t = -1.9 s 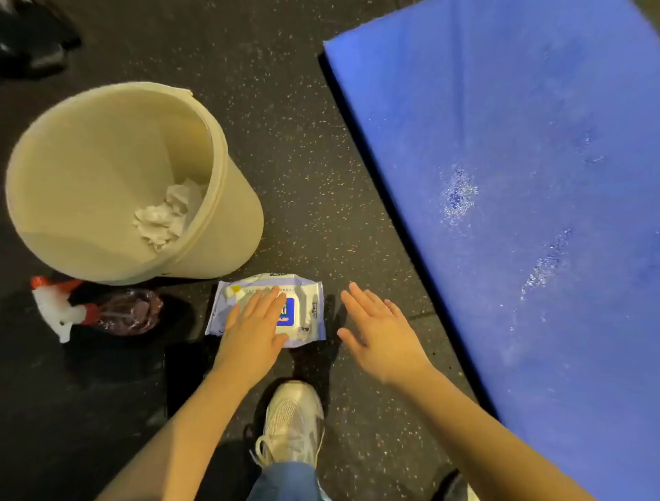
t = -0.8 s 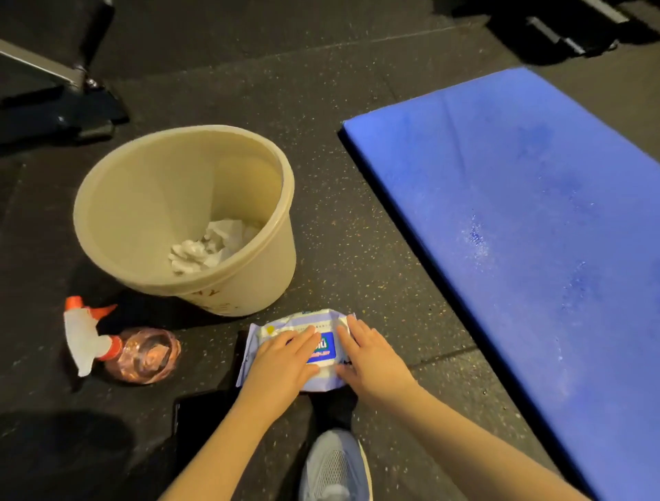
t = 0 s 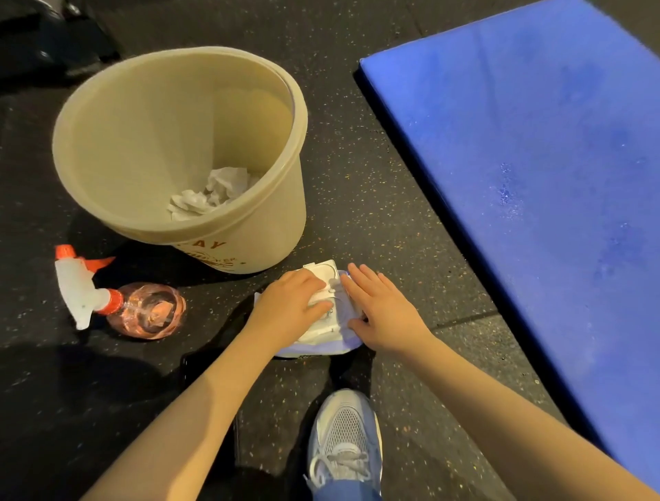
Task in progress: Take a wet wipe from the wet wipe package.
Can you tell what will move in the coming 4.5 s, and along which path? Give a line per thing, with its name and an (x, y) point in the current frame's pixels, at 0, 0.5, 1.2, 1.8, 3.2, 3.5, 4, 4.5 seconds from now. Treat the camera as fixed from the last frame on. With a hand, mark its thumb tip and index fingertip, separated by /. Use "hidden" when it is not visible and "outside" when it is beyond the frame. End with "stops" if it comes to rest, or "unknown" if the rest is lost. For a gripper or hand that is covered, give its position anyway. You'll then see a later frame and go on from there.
wet wipe package: (322, 316) (320, 314) (307, 318) (311, 320) (309, 319) (312, 319) (321, 317) (321, 314)
white wet wipe: hidden hidden hidden (313, 310) (328, 281) (342, 282) (359, 289) (368, 300)
left hand: (331, 301)/(325, 285) (328, 324)/(314, 313) (301, 319)/(298, 302) (300, 317)/(300, 299) (301, 326)/(300, 294) (309, 309)/(298, 292) (324, 307)/(312, 266) (324, 346)/(313, 339)
right hand: (348, 314)/(342, 267) (352, 314)/(341, 267) (322, 312)/(324, 316) (326, 315)/(327, 315) (351, 261)/(356, 274) (353, 298)/(352, 296) (375, 309)/(370, 294) (380, 304)/(379, 299)

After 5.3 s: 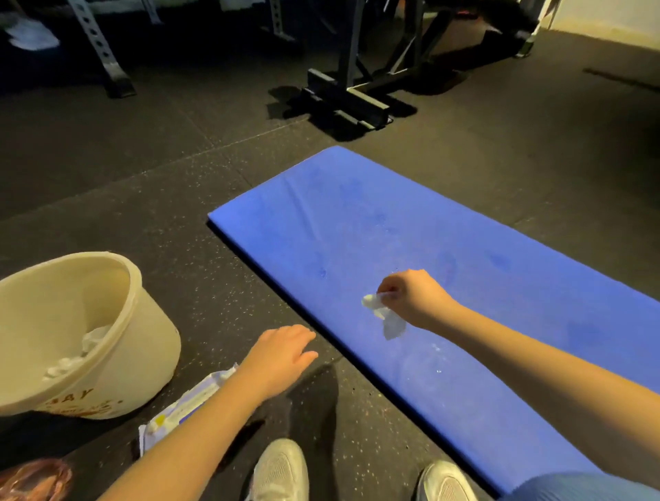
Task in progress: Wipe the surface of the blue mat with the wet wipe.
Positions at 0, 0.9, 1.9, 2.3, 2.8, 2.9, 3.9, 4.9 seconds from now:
white wet wipe: (385, 313) (396, 343) (520, 381) outside (523, 393) (520, 396) (474, 359) (571, 494)
blue mat: (464, 300) (465, 303) (566, 333) outside (638, 393) (628, 384) (604, 379) outside
left hand: (321, 344)/(318, 324) (329, 372)/(347, 338) (390, 343)/(392, 314) (509, 411)/(488, 391) (516, 438)/(491, 408) (477, 431)/(476, 392) (367, 339)/(385, 303) (452, 443)/(443, 424)
right hand: (377, 294)/(385, 306) (401, 364)/(399, 365) (527, 451)/(510, 393) outside (511, 458)/(513, 416) (519, 465)/(510, 422) (482, 419)/(466, 377) outside

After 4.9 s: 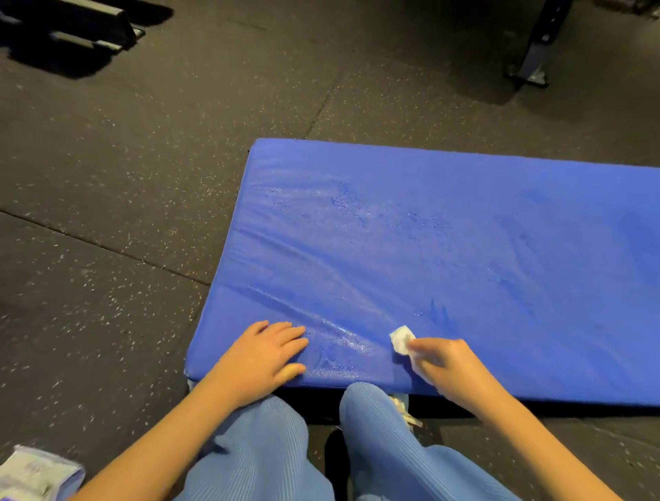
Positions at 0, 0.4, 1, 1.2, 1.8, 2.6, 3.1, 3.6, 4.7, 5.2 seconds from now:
white wet wipe: (404, 342) (325, 318) (288, 320) (289, 325) (283, 332) (209, 356) (206, 337) (242, 350) (247, 319) (236, 324)
blue mat: (490, 274) (390, 270) stops
left hand: (303, 366)/(297, 350) (233, 334)/(219, 305) (221, 336)/(205, 308) (221, 338)/(206, 312) (221, 339)/(206, 312) (180, 342)/(195, 332) (166, 340)/(188, 335) (198, 330)/(203, 316) (202, 320)/(213, 323) (204, 315)/(211, 307)
right hand: (412, 357)/(413, 362) (328, 347)/(320, 335) (294, 344)/(284, 334) (299, 339)/(293, 333) (281, 335)/(281, 327) (215, 366)/(217, 371) (221, 343)/(215, 348) (248, 373)/(252, 368) (245, 333)/(248, 334) (237, 333)/(237, 335)

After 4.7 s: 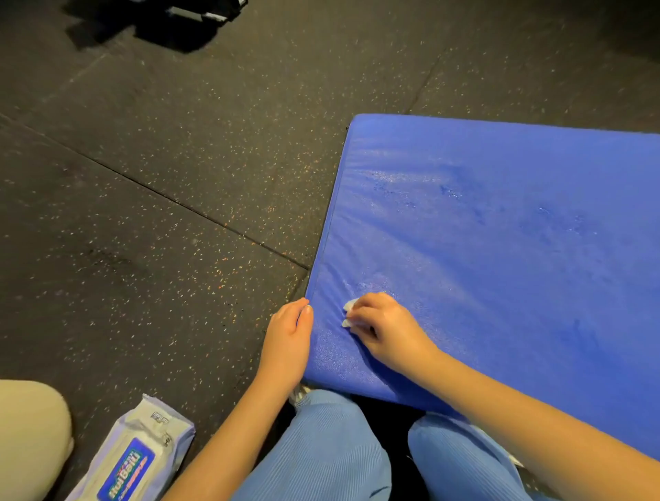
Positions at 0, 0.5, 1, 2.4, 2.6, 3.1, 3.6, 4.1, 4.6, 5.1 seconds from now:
white wet wipe: (350, 311) (338, 314) (325, 256) (335, 268) (341, 258) (340, 227) (337, 230) (341, 245) (361, 206) (330, 220)
left hand: (306, 306)/(315, 310) (306, 300)/(311, 291) (302, 298)/(309, 289) (314, 278)/(313, 271) (318, 275)/(315, 264) (318, 272)/(316, 261) (319, 265)/(318, 254) (330, 255)/(325, 245) (334, 213)/(338, 216) (324, 201)/(333, 208)
right hand: (349, 326)/(350, 327) (338, 324)/(338, 326) (345, 260)/(348, 267) (348, 276)/(349, 278) (366, 276)/(365, 269) (351, 233)/(353, 239) (349, 235)/(347, 237) (346, 252)/(348, 254) (364, 204)/(375, 213) (343, 233)/(341, 228)

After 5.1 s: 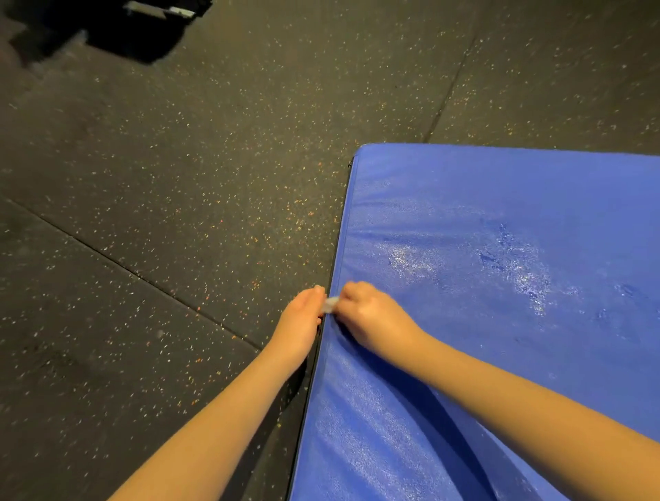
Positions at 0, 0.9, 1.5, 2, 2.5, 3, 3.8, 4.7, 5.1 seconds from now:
white wet wipe: (331, 305) (361, 285) (367, 224) (354, 246) (402, 221) (368, 186) (387, 164) (428, 99) (427, 62)
blue mat: (521, 336) (532, 329) (532, 301) (527, 299) (545, 310) (545, 291) (562, 296) (586, 271) (510, 310)
left hand: (321, 285)/(334, 295) (338, 243)/(348, 256) (344, 234)/(346, 251) (350, 239)/(355, 258) (344, 240)/(343, 259) (351, 245)/(345, 261) (368, 189)/(369, 215) (376, 199)/(370, 192) (374, 207)/(365, 208)
right hand: (349, 321)/(346, 318) (380, 304)/(368, 293) (373, 230)/(368, 235) (363, 244)/(361, 249) (410, 223)/(402, 231) (371, 199)/(375, 208) (385, 178)/(381, 177) (432, 110)/(422, 100) (441, 65)/(426, 77)

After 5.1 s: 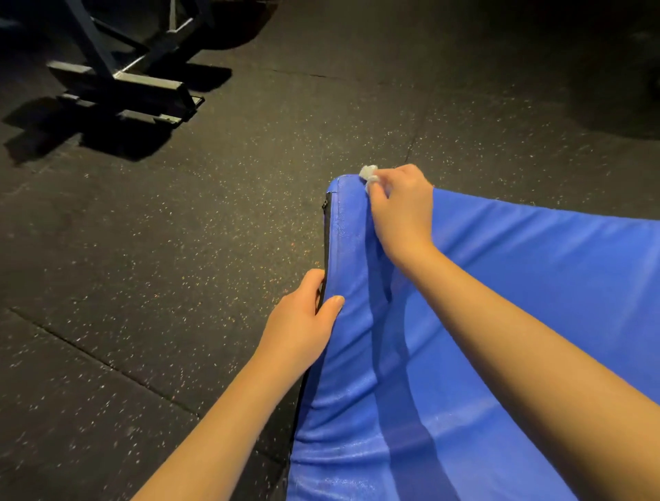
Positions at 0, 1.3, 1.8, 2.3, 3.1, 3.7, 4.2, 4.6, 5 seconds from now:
white wet wipe: (369, 176) (450, 198) (406, 238) (425, 227) (450, 215) (429, 246) (375, 282) (387, 295) (368, 337)
blue mat: (474, 372) (516, 363) (553, 335) (510, 354) (511, 346) (549, 333) (538, 369) stops
left hand: (336, 293)/(329, 293) (341, 298)/(335, 296) (346, 287)/(328, 246) (359, 311)/(339, 233) (356, 309)/(337, 235) (346, 304)/(329, 248) (336, 419)/(316, 355) (338, 421)/(324, 366) (358, 412)/(339, 373)
right hand: (379, 178)/(370, 185) (457, 204)/(459, 190) (406, 242)/(406, 255) (426, 232)/(421, 243) (457, 220)/(455, 237) (434, 251)/(434, 266) (387, 292)/(384, 289) (398, 310)/(397, 307) (382, 351)/(381, 354)

